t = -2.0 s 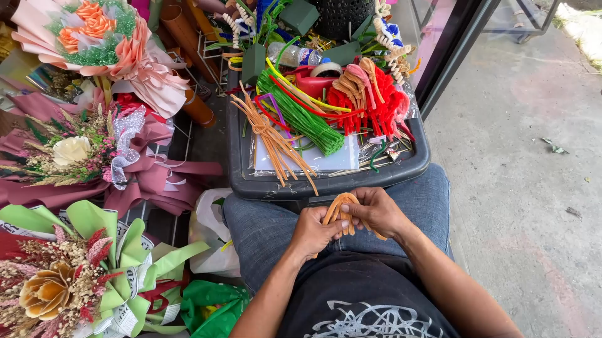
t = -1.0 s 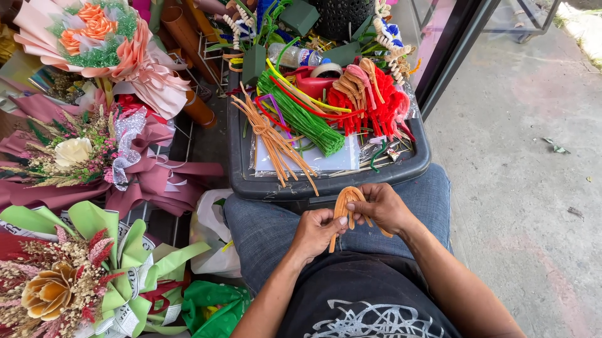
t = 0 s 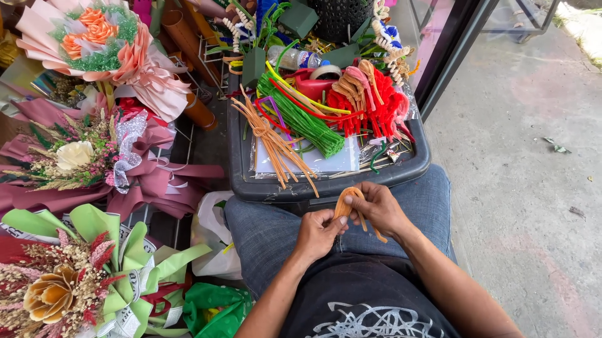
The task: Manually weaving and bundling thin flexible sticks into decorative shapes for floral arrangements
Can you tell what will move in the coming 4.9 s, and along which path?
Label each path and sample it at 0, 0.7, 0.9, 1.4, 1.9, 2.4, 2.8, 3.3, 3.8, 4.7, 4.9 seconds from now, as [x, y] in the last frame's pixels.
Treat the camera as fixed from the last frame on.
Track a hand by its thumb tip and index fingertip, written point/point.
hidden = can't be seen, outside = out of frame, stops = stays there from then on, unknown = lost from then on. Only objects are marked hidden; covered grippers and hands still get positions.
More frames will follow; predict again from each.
looped orange pipe cleaner bundle: [348, 202] [345, 199] [345, 197] [348, 193] [347, 190] [341, 189] [338, 188] [337, 189] [342, 192] [335, 192] [333, 191]
left hand: [346, 218]/[347, 222] [341, 211]/[344, 222] [342, 213]/[346, 221] [348, 210]/[350, 220] [347, 205]/[350, 216] [342, 204]/[348, 213] [340, 202]/[344, 211] [338, 203]/[344, 210] [344, 206]/[348, 212] [343, 204]/[345, 214] [343, 200]/[345, 212]
right hand: [345, 198]/[348, 199] [347, 204]/[353, 207] [347, 202]/[353, 206] [348, 197]/[354, 201] [358, 185]/[355, 189] [347, 189]/[347, 195] [351, 198]/[350, 193] [352, 196]/[350, 199] [344, 206]/[349, 205] [344, 201]/[345, 199] [343, 199]/[340, 199]

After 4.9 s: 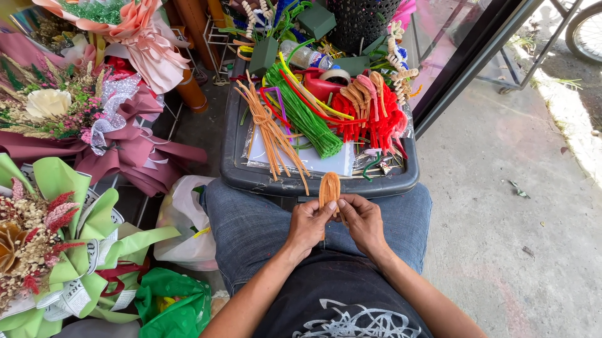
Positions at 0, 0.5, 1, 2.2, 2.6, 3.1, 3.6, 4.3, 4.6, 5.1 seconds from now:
looped orange pipe cleaner bundle: [329, 190] [325, 189] [329, 190] [325, 195] [324, 196] [326, 204] [322, 208] [322, 200] stops
left hand: [339, 200]/[339, 212] [332, 200]/[330, 212] [335, 199]/[334, 216] [333, 203]/[332, 213] [344, 200]/[340, 217] [321, 188]/[319, 205] [320, 190]/[317, 200] [336, 205]/[333, 211] [339, 205]/[335, 214] [333, 210]/[332, 215]
right hand: [338, 200]/[334, 199] [337, 200]/[334, 199] [336, 203]/[338, 203] [332, 208]/[329, 215] [330, 211]/[329, 220] [330, 216]/[330, 231] [329, 224]/[331, 239] [334, 216]/[333, 224] [343, 212]/[340, 223] [337, 223]/[335, 235]

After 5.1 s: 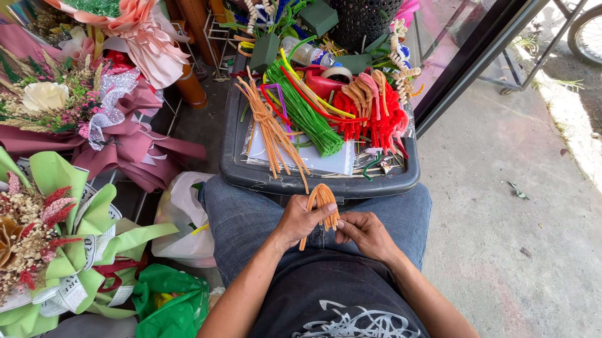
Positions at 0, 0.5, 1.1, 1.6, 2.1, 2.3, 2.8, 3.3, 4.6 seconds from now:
looped orange pipe cleaner bundle: [325, 201] [325, 201] [326, 200] [329, 196] [338, 192] [335, 192] [330, 191] [333, 194] [332, 197]
left hand: [334, 208]/[332, 213] [336, 208]/[333, 217] [332, 208]/[328, 218] [340, 205]/[335, 210] [339, 205]/[337, 202] [337, 205]/[336, 204] [340, 200]/[339, 210] stops
right hand: [337, 222]/[334, 234] [338, 213]/[329, 229] [334, 217]/[332, 219] [331, 215]/[330, 222] [337, 207]/[338, 217] [334, 205]/[336, 219] [334, 207]/[334, 216] [344, 204]/[340, 198] [344, 205]/[342, 203]

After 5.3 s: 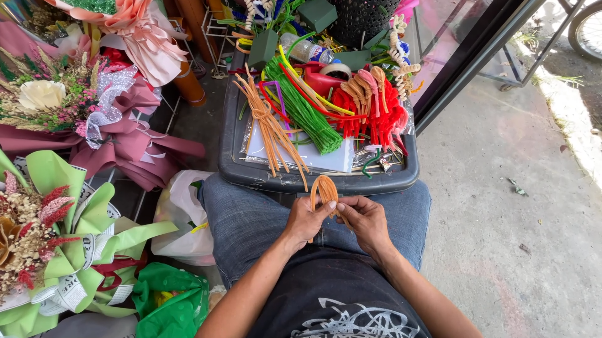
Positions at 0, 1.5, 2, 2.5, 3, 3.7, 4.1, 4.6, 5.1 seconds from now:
looped orange pipe cleaner bundle: [325, 192] [324, 195] [328, 196] [323, 204] [329, 200] [329, 208] [342, 189] [338, 191] [345, 189]
left hand: [338, 201]/[336, 206] [337, 199]/[333, 207] [349, 201]/[343, 215] [323, 180]/[321, 194] [327, 177]/[319, 194] [337, 191]/[326, 199] [330, 195]/[330, 190] [336, 204]/[333, 201] [336, 205]/[338, 197]
right hand: [337, 204]/[338, 201] [332, 208]/[330, 214] [336, 211]/[331, 218] [330, 218]/[329, 232] [337, 213]/[334, 227] [328, 221]/[329, 237] [344, 201]/[337, 213] [340, 201]/[337, 216] [339, 199]/[338, 214]

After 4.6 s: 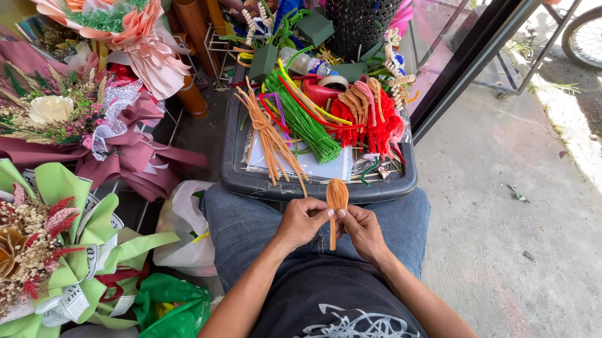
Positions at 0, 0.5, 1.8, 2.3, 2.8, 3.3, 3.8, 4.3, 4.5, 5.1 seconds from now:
looped orange pipe cleaner bundle: [337, 198] [344, 197] hidden hidden [336, 206] [345, 221] [332, 207] [330, 204] stops
left hand: [335, 212]/[332, 209] [335, 212]/[337, 205] [339, 225]/[338, 219] [339, 224]/[336, 219] [328, 211]/[328, 208] [335, 220]/[338, 225] [323, 212]/[323, 213] [324, 208]/[325, 203] stops
right hand: [339, 209]/[336, 223] [338, 206]/[337, 221] [337, 220]/[345, 237] [339, 221]/[347, 237] [346, 216]/[343, 215] [344, 210]/[348, 211] [332, 217]/[333, 220] [333, 211]/[331, 214] stops

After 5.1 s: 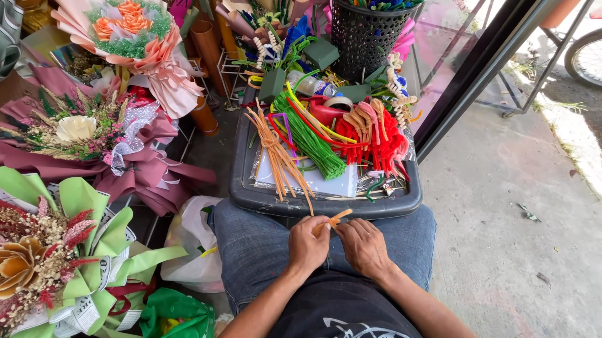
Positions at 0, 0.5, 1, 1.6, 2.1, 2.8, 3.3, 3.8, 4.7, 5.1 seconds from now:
looped orange pipe cleaner bundle: [331, 223] [339, 240] [330, 241] [341, 217] [338, 209] [354, 232] [352, 236] [350, 222] [344, 234] [340, 229]
left hand: [327, 227]/[328, 221] [339, 238]/[338, 246] [336, 240]/[340, 242] [345, 227]/[333, 203] [337, 219]/[337, 231] [348, 242]/[347, 241] [346, 253]/[345, 247] [355, 245]/[352, 242] [343, 218]/[339, 232] [340, 210]/[337, 223]
right hand: [337, 230]/[338, 230] [346, 228]/[347, 238] [342, 232]/[341, 243] [354, 233]/[354, 243] [335, 258]/[332, 249] [363, 217]/[362, 230] [361, 221]/[360, 235] [344, 226]/[343, 235] [344, 236]/[343, 234] [341, 240]/[338, 238]

